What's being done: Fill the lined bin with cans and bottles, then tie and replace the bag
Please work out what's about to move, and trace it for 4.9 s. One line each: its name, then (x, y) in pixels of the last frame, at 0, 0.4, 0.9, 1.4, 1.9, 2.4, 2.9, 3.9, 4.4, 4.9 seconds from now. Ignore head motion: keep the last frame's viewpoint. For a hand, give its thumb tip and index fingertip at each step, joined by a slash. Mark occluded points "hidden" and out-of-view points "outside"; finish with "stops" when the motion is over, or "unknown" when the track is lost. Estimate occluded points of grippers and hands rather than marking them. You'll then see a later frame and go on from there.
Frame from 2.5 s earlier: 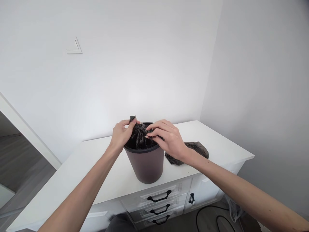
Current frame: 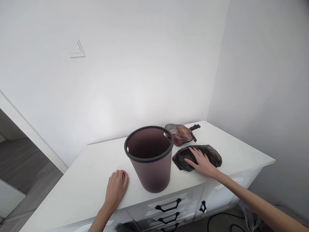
dark translucent bin liner: (197, 157) (197, 157) (199, 156) (197, 155) (193, 167) (181, 216) (161, 218) (190, 221) (197, 228) outside
left hand: (128, 175)/(127, 179) (127, 178)/(126, 182) (127, 181)/(126, 185) (130, 180)/(127, 186) (135, 196)/(133, 200) outside/(152, 203) (124, 221)/(131, 212) outside outside/(154, 226) (171, 212)/(165, 202)
right hand: (189, 157)/(190, 147) (189, 166)/(189, 155) (193, 163)/(190, 156) (193, 161)/(190, 157) (192, 173)/(186, 167) (199, 214)/(188, 213) (214, 179)/(200, 185) outside outside unknown

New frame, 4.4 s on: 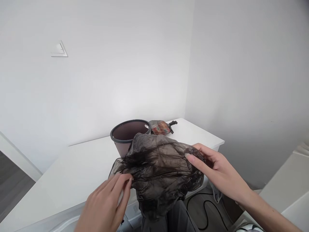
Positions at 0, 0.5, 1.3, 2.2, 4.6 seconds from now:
dark translucent bin liner: (157, 171) (186, 198) (148, 169) (132, 161) (117, 132)
left hand: (130, 188)/(132, 186) (146, 179)/(143, 176) (85, 161)/(85, 158) (115, 140)/(116, 152) (101, 131)/(107, 127)
right hand: (187, 154)/(189, 163) (215, 173)/(215, 184) (220, 148)/(214, 150) unknown

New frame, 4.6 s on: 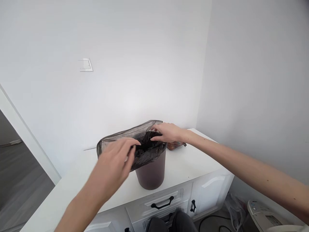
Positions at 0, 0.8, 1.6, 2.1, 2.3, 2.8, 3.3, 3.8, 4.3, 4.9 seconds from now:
mauve plastic waste bin: (150, 166) (150, 166) (150, 166) (150, 166) (150, 166) (150, 166) (150, 166) (149, 167) (176, 158) (206, 147)
dark translucent bin liner: (140, 146) (152, 152) (148, 156) (149, 157) (149, 157) (150, 157) (150, 158) (151, 158) (177, 150) (209, 140)
left hand: (130, 148)/(133, 143) (141, 165)/(128, 136) (129, 140)/(138, 146) (122, 170)/(124, 170) (126, 177)/(125, 173) (127, 178)/(125, 173) (127, 178)/(125, 173) (127, 178)/(125, 173) stops
right hand: (153, 139)/(151, 131) (179, 161)/(177, 160) unknown

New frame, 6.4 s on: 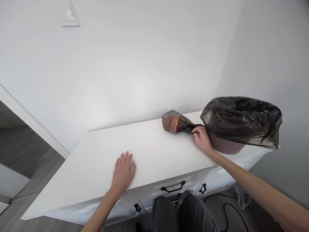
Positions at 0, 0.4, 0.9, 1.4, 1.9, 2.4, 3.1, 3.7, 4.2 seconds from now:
dark translucent trash bag: (177, 122) (176, 123) (196, 147) (224, 180) (250, 198) hidden hidden (198, 192) (185, 192)
left hand: (133, 163)/(132, 156) (133, 163)/(133, 156) (133, 164)/(134, 158) (157, 158)/(163, 152) (149, 143)/(150, 143) (157, 147)/(155, 147) (151, 170)/(148, 156) (141, 194)/(151, 187) (116, 185)/(115, 169)
right hand: (195, 135)/(192, 134) (190, 139)/(187, 139) (179, 159)/(175, 157) (175, 165)/(168, 160) (181, 167)/(181, 161) (169, 173)/(168, 161) (174, 158)/(184, 163) (175, 195)/(170, 191) (179, 178)/(169, 168)

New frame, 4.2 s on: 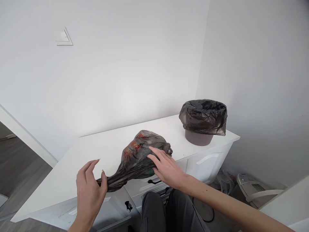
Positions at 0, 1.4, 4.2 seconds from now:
dark translucent trash bag: (142, 157) (140, 160) (137, 148)
left hand: (105, 174)/(103, 162) (133, 167)/(135, 165) (137, 155)/(136, 150)
right hand: (157, 166)/(149, 159) (153, 191)/(152, 181) (155, 156)/(151, 146)

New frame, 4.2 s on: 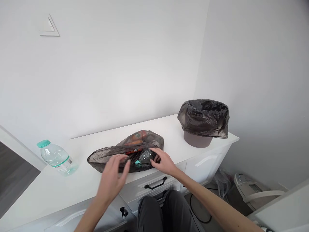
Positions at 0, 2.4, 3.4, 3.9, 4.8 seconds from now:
orange soda can: hidden (134, 149) (123, 159) (103, 166) (62, 179)
left hand: (133, 162)/(132, 156) (111, 164)/(115, 162) (123, 163)/(119, 153) unknown

